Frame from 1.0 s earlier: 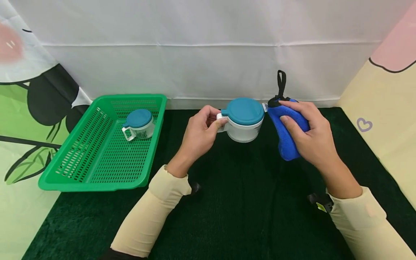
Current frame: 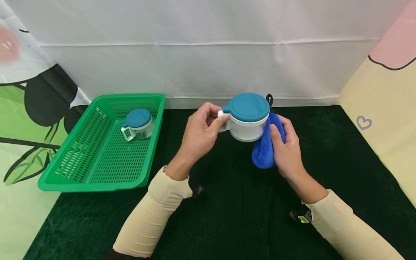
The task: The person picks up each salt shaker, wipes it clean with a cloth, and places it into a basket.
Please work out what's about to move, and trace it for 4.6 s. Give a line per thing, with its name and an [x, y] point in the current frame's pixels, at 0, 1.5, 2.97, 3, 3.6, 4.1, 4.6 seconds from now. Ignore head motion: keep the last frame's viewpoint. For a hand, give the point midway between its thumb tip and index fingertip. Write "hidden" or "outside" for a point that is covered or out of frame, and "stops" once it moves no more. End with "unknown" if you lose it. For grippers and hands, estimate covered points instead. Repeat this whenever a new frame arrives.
blue cloth with black loop: [267, 140] [273, 130] [278, 126] [278, 126] [276, 127] [276, 126] [262, 136]
right hand: [266, 119] [270, 110] [277, 107] [277, 107] [277, 109] [277, 108] [249, 136]

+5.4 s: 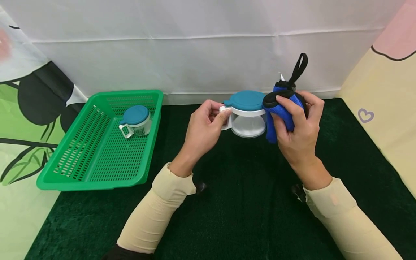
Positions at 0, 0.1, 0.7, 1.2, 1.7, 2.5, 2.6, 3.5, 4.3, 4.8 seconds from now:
salt shaker with teal lid and white handle: [247, 113] [246, 113] [241, 103] [246, 111] [241, 104] [248, 109] [249, 109] [245, 104] [254, 113] [240, 102]
blue cloth with black loop: [280, 110] [275, 115] [252, 130] [277, 110] [247, 131] [275, 120] [275, 120] [249, 130] [278, 125] [263, 117]
right hand: [268, 106] [263, 111] [237, 135] [265, 104] [229, 138] [272, 99] [273, 99] [233, 136] [272, 100] [247, 116]

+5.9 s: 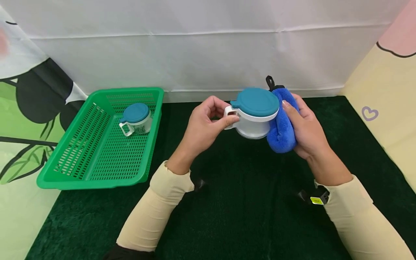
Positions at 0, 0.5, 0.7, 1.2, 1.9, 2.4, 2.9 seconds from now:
salt shaker with teal lid and white handle: [255, 112] [254, 114] [256, 115] [261, 123] [268, 130] [268, 135] hidden
blue cloth with black loop: [282, 121] [283, 122] [282, 134] [291, 133] [296, 139] [298, 132] hidden
left hand: [227, 114] [227, 118] [227, 118] [231, 125] [235, 130] [236, 132] unknown
right hand: [275, 98] [273, 99] [267, 105] [270, 106] [261, 111] [265, 109] unknown

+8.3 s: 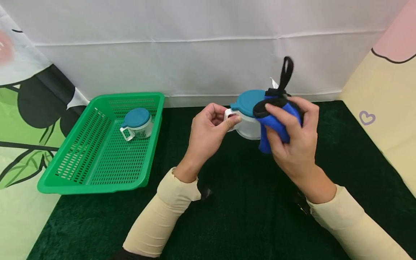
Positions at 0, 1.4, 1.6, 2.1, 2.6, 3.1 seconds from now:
salt shaker with teal lid and white handle: [248, 113] [258, 128] [259, 127] [252, 137] [254, 123] hidden
blue cloth with black loop: [277, 120] [285, 123] [285, 116] [257, 118] [283, 111] hidden
left hand: [228, 117] [231, 128] [233, 128] [234, 127] [230, 124] unknown
right hand: [263, 114] [270, 100] [266, 100] [242, 122] [262, 108] unknown

